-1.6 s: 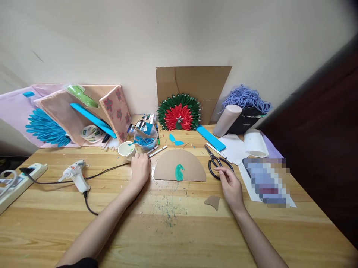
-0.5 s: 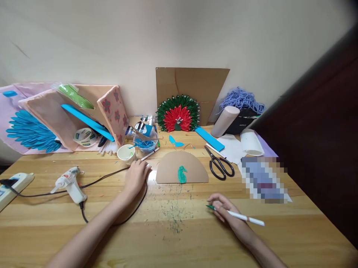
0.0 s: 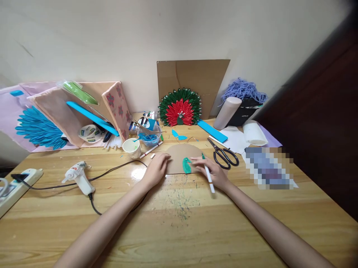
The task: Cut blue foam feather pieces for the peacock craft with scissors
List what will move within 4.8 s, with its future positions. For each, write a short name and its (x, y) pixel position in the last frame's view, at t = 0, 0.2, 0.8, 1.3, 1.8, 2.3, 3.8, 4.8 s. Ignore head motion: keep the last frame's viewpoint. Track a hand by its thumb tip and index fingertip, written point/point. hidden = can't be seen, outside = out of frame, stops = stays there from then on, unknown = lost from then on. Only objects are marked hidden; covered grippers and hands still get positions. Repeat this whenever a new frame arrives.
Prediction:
white marker with green tip: (208, 175) (203, 181) (201, 181) (213, 172) (231, 166) (235, 165) (229, 168) (236, 166)
left hand: (167, 161)/(172, 159) (172, 163)/(177, 163) (181, 178)/(189, 170) (185, 183)/(190, 173) (186, 188)/(191, 172) (187, 188)/(191, 173) (195, 189)/(193, 173) (193, 188)/(192, 172)
right hand: (199, 168)/(194, 166) (192, 176)/(190, 176) (192, 175)/(189, 176) (203, 164)/(204, 163) (222, 152)/(215, 151) (224, 154)/(219, 153) (217, 156)/(213, 153) (229, 153)/(223, 155)

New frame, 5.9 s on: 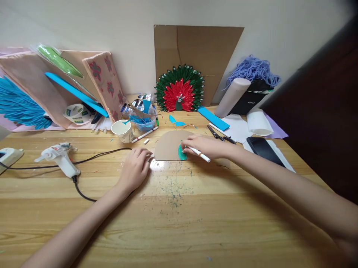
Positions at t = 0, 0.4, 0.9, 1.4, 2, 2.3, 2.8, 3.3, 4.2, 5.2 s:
white marker with green tip: (197, 152) (202, 155) (206, 156) (206, 155) (207, 155) (206, 151) (211, 158) (209, 160) (209, 161) (206, 158)
left hand: (148, 159)/(152, 157) (150, 162)/(158, 154) (151, 162)/(159, 154) (140, 159)/(145, 165) (181, 167)/(187, 157) (178, 170)/(186, 158) stops
right hand: (185, 151)/(186, 152) (192, 154)/(186, 157) (196, 154)/(187, 159) unknown

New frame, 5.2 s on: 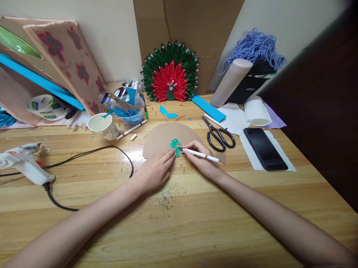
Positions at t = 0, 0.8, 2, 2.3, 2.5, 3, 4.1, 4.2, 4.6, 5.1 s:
white marker with green tip: (199, 154) (199, 152) (203, 153) (204, 153) (205, 153) (207, 152) (184, 169) stops
left hand: (167, 169)/(178, 155) (168, 169)/(177, 155) (168, 169)/(177, 155) (174, 163)/(178, 160) (171, 162)/(177, 161) (166, 163)/(177, 159) (172, 144)/(176, 149) stops
right hand: (184, 151)/(184, 151) (184, 150)/(182, 149) (186, 153)/(187, 155) (186, 153)/(189, 156) (188, 151)/(190, 154) (189, 149)/(190, 151) (174, 158)/(174, 161) stops

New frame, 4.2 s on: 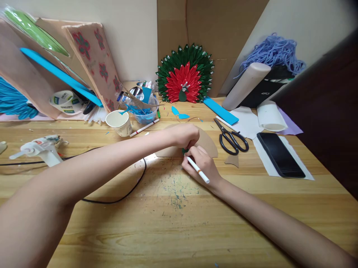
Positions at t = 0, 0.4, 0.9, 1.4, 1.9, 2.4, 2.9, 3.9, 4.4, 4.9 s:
white marker with green tip: (197, 169) (197, 170) (197, 170) (201, 175) (236, 151) (194, 123) (187, 130) (186, 131) stops
left hand: (185, 144)/(189, 148) (186, 144)/(189, 148) (187, 144)/(189, 149) (186, 144)/(190, 150) (189, 148)/(192, 150) (190, 160)/(188, 158) (192, 166)/(193, 152) (193, 167)/(193, 154) stops
right hand: (188, 157)/(188, 160) (187, 158)/(188, 162) (188, 159)/(188, 163) (190, 162)/(191, 166) (217, 137)/(213, 141) (178, 127)/(180, 131) (174, 132)/(176, 138) (175, 135)/(183, 145) stops

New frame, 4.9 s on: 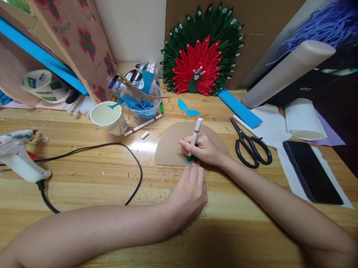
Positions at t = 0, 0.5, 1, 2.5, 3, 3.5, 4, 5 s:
green peacock body cutout: (191, 159) (191, 159) (192, 158) (184, 151) (145, 144) (150, 139) (151, 139) (147, 133)
white marker with green tip: (195, 138) (195, 136) (197, 134) (316, 172) (254, 179) (221, 163) (217, 165) (221, 167)
left hand: (201, 183)/(201, 166) (200, 182)/(201, 166) (201, 183)/(202, 165) (189, 161)/(189, 136) (152, 151)/(148, 134) (154, 147)/(155, 135) (153, 147)/(156, 135) (146, 144)/(150, 133)
right hand: (180, 143)/(191, 155) (181, 141)/(190, 154) (182, 138)/(191, 152) (291, 154)/(264, 162) (234, 173)/(226, 168) (204, 159)/(204, 160) (200, 162)/(198, 161) (205, 163)/(204, 163)

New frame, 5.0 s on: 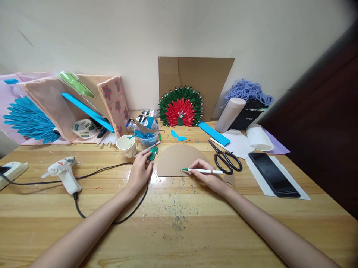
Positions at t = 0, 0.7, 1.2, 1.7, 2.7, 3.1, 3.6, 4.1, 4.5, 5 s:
green peacock body cutout: (152, 153) (182, 168) (201, 143) stops
white marker with green tip: (202, 171) (207, 171) (219, 142) (214, 153) (198, 165) (199, 171) (163, 144) (163, 145) (164, 144) (160, 148)
small white marker cap: (154, 153) (154, 153) (154, 153) (159, 152) (176, 164) (178, 170) hidden hidden hidden hidden
folded blue foam sheet: (214, 133) (214, 133) (214, 133) (214, 133) (214, 133) (214, 133) (212, 129) (215, 132) (236, 117) (177, 155)
left hand: (152, 161)/(154, 153) (179, 189)/(182, 167) (160, 167)/(165, 159) (160, 152)/(161, 153) (178, 165)/(178, 167) (178, 171)/(179, 176) (157, 151)/(156, 154) (155, 152)/(154, 148) (160, 152)/(161, 148) (180, 160)/(183, 159)
right hand: (191, 169)/(192, 171) (191, 169)/(192, 167) (207, 141)/(209, 141) (202, 144)/(197, 146) (187, 164)/(187, 167) (186, 171)/(186, 174) (216, 138)/(213, 136) (228, 138)/(226, 137) (252, 124)/(251, 125) (195, 170)/(194, 172)

